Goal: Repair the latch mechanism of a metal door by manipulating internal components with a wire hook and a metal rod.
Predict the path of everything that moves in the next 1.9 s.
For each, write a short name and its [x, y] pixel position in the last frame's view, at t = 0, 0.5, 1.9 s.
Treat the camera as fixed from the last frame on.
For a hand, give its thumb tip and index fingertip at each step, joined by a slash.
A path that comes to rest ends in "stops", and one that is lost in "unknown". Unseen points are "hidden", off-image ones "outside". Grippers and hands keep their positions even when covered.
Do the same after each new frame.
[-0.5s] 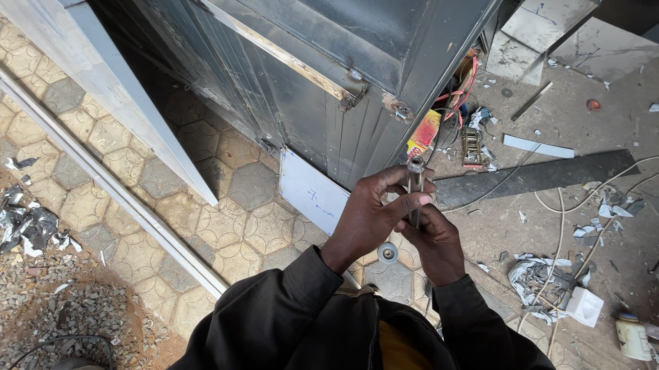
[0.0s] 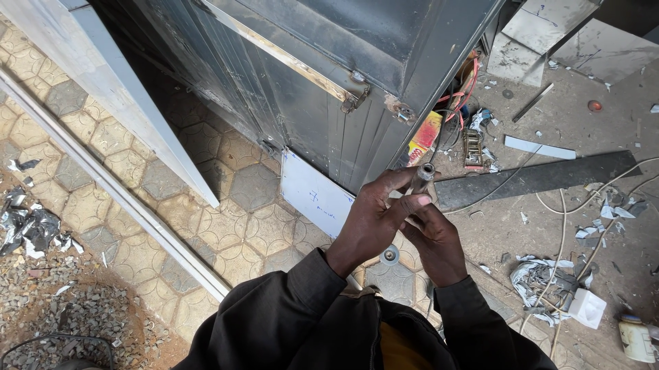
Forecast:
metal rod with hollow end: [418, 189] [386, 184] [375, 185]
small round metal fitting: hidden [409, 202] [437, 202]
left hand: [424, 194]/[428, 170] [405, 185]/[414, 164] [407, 195]/[429, 179]
right hand: [392, 221]/[395, 198] [408, 221]/[402, 207] [429, 212]/[423, 191]

